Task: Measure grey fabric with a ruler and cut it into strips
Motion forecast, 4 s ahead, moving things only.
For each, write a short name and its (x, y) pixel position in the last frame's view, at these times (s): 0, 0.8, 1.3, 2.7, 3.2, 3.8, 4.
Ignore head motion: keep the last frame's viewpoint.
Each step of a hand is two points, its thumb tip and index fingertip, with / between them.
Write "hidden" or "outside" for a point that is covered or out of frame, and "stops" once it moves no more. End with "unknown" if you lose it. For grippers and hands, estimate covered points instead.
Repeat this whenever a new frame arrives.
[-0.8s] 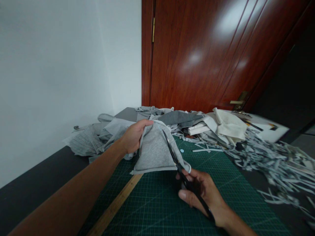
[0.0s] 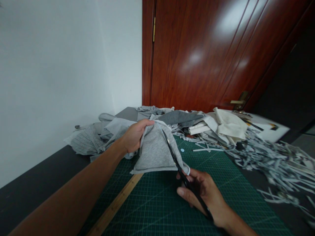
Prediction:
right hand: (174, 192)/(176, 185) (173, 193)/(176, 183) (172, 190)/(176, 183) (172, 194)/(175, 186) (172, 199)/(174, 191) (172, 198)/(174, 189) (177, 202)/(175, 187)

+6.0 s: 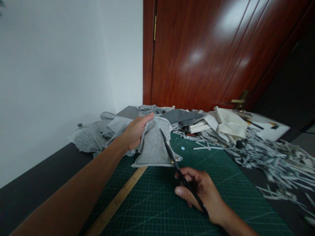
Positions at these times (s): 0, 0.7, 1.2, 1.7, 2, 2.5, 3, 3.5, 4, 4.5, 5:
large grey fabric: (149, 144) (151, 146) (151, 146) (151, 147) (151, 146) (152, 150) (154, 151) (155, 152) (155, 155) (154, 157) (154, 160)
left hand: (155, 115)/(158, 123) (160, 118)/(160, 127) (160, 119)/(160, 127) (165, 127)/(163, 128) (163, 122)/(160, 125) (163, 121)/(168, 126) (167, 123)/(170, 128) (173, 131)/(169, 133) (169, 126)/(163, 136) (170, 128)/(162, 140) (173, 131)/(163, 143)
right hand: (172, 195)/(175, 184) (173, 193)/(175, 182) (171, 193)/(175, 184) (172, 189)/(175, 184) (173, 186)/(175, 181) (176, 188)/(176, 178) (176, 187)/(176, 179) (175, 181)/(176, 178) (177, 184)/(178, 179) (178, 186)/(178, 179) (176, 183)/(178, 178)

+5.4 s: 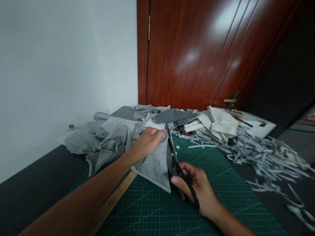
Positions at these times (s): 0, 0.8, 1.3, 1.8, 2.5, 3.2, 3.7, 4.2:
black scissors: (177, 167) (218, 160) (219, 159) (223, 163) stops
large grey fabric: (149, 161) (140, 139) (116, 140) stops
small grey fabric piece: hidden (177, 168) (177, 168) (178, 166) (180, 179) (192, 166) (177, 173) (176, 181)
left hand: (167, 130)/(161, 144) (150, 111)/(150, 119) (171, 192)/(170, 172) (168, 179)/(171, 183) (157, 171)/(165, 154) (188, 181)/(170, 158) (171, 193)/(177, 173) (157, 191)/(165, 173)
right hand: (168, 181)/(172, 177) (221, 170)/(219, 160) (231, 174)/(217, 161) (188, 176)/(183, 175) (199, 169)/(189, 161) (162, 187)/(166, 159) (171, 179)/(172, 161) (192, 186)/(182, 172)

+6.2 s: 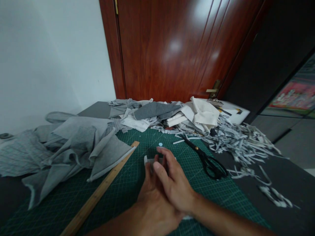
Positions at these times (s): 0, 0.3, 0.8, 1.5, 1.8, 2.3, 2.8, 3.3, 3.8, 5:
long wooden ruler: (99, 193) (99, 193) (99, 193) (99, 193) (112, 171) (123, 181) (138, 194) (134, 191) (138, 154) (130, 176)
left hand: (186, 201)/(185, 170) (169, 216)/(168, 170) (137, 222)/(142, 173) (97, 191)/(113, 165) (101, 186)/(108, 174) unknown
right hand: (154, 165)/(156, 151) (154, 183)/(156, 160) (145, 224)/(127, 206) (142, 234)/(125, 211) (141, 235)/(125, 210) outside/(125, 212) outside/(132, 222) (143, 235)/(138, 182) (147, 227)/(144, 172) (178, 229)/(169, 163)

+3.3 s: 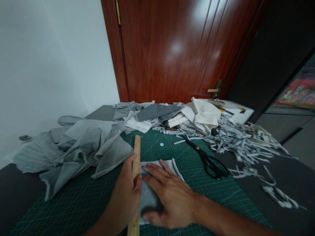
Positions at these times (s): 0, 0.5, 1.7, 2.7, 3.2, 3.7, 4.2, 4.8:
long wooden ruler: (136, 187) (139, 153) (133, 174) stops
shorter wooden ruler: hidden hidden hidden hidden hidden hidden (203, 132) (224, 134)
left hand: (139, 172)/(140, 157) (139, 185)/(151, 162) (143, 187)/(155, 167) (151, 199)/(160, 172) (180, 191)/(187, 163) (176, 192)/(182, 179) (177, 192)/(182, 174) (186, 206)/(189, 172)
right hand: (143, 227)/(140, 179) (147, 219)/(145, 170) (177, 224)/(169, 161) (175, 226)/(168, 163) (181, 208)/(171, 161) (204, 138)/(203, 134) (207, 137)/(206, 133) (223, 139)/(226, 144)

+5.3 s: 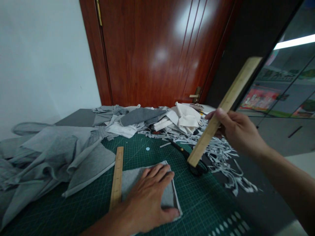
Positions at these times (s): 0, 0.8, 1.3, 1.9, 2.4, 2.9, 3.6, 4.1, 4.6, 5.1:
shorter wooden ruler: (222, 111) (162, 189) (160, 191) (165, 189) (163, 189) (165, 191) (168, 191) (168, 191) (168, 190) (171, 191)
left hand: (175, 216)/(175, 175) (171, 210)/(175, 178) (152, 192)/(165, 167) (168, 220)/(169, 175) (167, 223)/(166, 176) (169, 221)/(167, 176) (174, 217)/(173, 176) (174, 217)/(173, 176) (176, 220)/(173, 176) (185, 227)/(167, 176)
right hand: (212, 111)/(206, 123) (165, 197)/(160, 200) (168, 200)/(160, 193) (179, 223)/(164, 169) (182, 224)/(164, 168) (183, 225)/(165, 168) (188, 222)/(165, 168) stops

